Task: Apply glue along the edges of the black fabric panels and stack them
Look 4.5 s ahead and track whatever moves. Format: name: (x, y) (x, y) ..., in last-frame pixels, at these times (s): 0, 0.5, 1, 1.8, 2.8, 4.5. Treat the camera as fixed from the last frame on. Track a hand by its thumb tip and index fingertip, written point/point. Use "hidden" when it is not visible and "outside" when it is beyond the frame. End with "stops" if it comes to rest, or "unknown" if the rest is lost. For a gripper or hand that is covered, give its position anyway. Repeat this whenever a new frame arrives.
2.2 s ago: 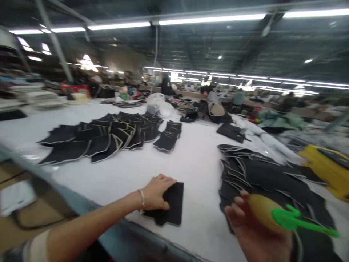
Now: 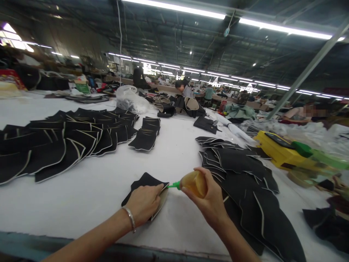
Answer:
glue squeeze bottle with green nozzle: (193, 184) (197, 184) (197, 183) (190, 199) (199, 189) (258, 189)
black fabric panel: (146, 190) (147, 191) (148, 190) (147, 194) (149, 192) (145, 141)
left hand: (156, 194)/(165, 189) (158, 196)/(165, 190) (158, 198)/(165, 190) (160, 200)/(164, 189) (158, 199)/(163, 189) (133, 143)/(134, 144)
right hand: (184, 186)/(194, 170) (189, 186)/(198, 173) (189, 184)/(197, 174) (186, 197)/(191, 185) (196, 187)/(198, 179) (270, 185)/(241, 171)

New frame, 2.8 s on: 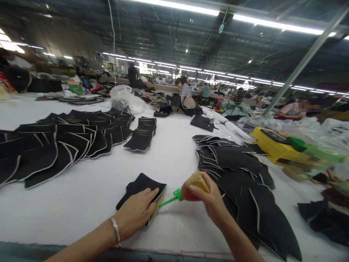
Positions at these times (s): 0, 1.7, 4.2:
glue squeeze bottle with green nozzle: (194, 188) (253, 185) (245, 182)
black fabric panel: (142, 194) (139, 142) (128, 157)
left hand: (153, 200)/(159, 189) (128, 144)/(129, 146) (149, 180)/(154, 178)
right hand: (190, 186)/(193, 178) (263, 182)/(235, 169) (266, 186)/(235, 171)

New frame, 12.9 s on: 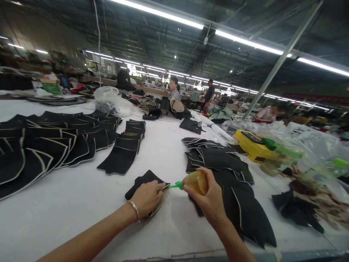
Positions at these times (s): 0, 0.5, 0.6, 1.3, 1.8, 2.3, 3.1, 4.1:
glue squeeze bottle with green nozzle: (195, 183) (194, 181) (193, 180) (194, 179) (193, 182) (192, 189) (190, 197) (197, 184)
left hand: (161, 189)/(166, 191) (162, 190)/(165, 185) stops
right hand: (186, 184)/(196, 171) (185, 182)/(196, 171) (185, 181)/(195, 170) (186, 179)/(195, 172) (186, 183)/(195, 174) (185, 188)/(193, 177) (184, 197)/(190, 183) (189, 186)/(198, 175)

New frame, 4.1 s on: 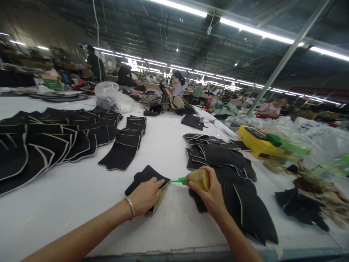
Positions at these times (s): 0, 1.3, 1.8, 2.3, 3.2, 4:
glue squeeze bottle with green nozzle: (198, 180) hidden hidden (251, 183) (347, 222) (224, 195)
black fabric panel: (148, 185) (116, 160) (115, 160) (120, 150) (109, 158) (109, 158)
black fabric panel: hidden (204, 181) (204, 181) (204, 181) (231, 207) (166, 211)
left hand: (161, 187)/(165, 180) (109, 162)/(101, 166) (107, 180)/(112, 162) (118, 162)/(124, 153) (194, 189)/(196, 182) (160, 212)/(160, 197)

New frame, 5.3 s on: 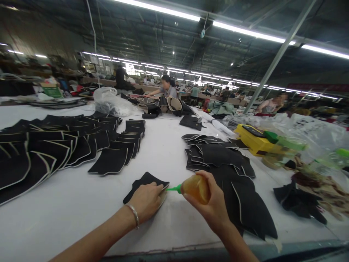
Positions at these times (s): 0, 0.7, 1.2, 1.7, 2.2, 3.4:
glue squeeze bottle with green nozzle: (195, 188) (194, 185) (193, 191) (194, 191) (188, 202) (198, 187)
right hand: (186, 193)/(196, 174) (185, 188)/(194, 172) (185, 193)/(193, 177) (184, 198)/(192, 181) (182, 207)/(189, 187) (191, 193)/(198, 178)

